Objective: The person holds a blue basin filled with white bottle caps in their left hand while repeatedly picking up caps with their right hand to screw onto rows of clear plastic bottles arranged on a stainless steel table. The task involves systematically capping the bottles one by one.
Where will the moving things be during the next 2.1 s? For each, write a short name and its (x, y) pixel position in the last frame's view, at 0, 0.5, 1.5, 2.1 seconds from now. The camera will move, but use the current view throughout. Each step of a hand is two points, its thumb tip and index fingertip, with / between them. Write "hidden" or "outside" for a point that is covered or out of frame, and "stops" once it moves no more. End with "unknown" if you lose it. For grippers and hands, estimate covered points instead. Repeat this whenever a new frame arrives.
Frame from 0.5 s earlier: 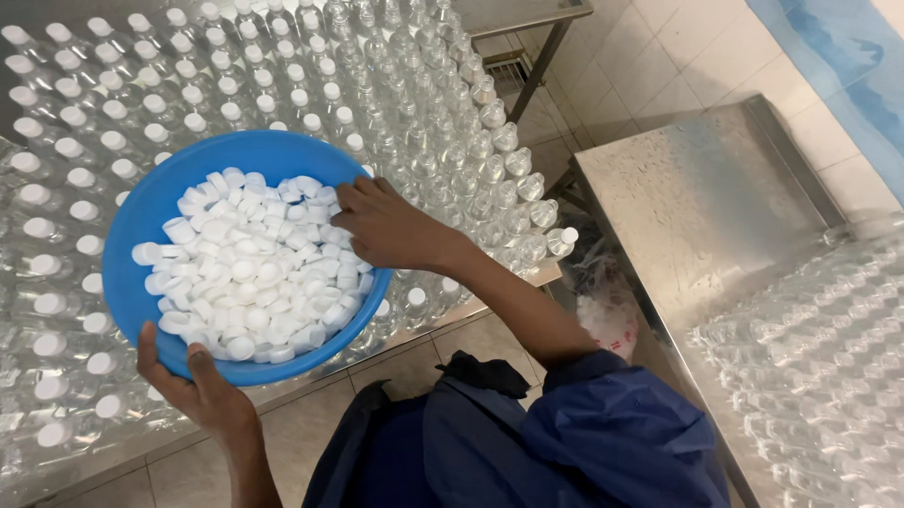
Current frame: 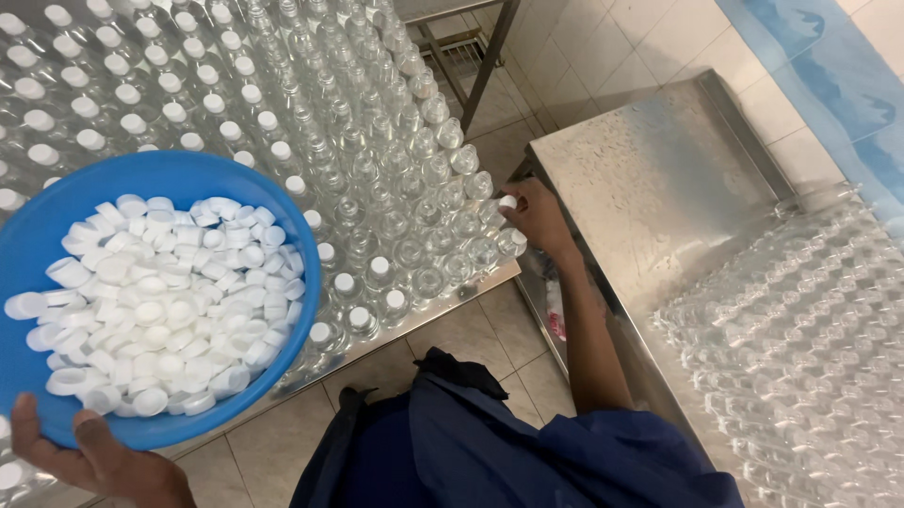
right hand: (499, 209)/(503, 191) (492, 195)/(488, 199) (487, 199)/(483, 198) (244, 211)/(253, 223)

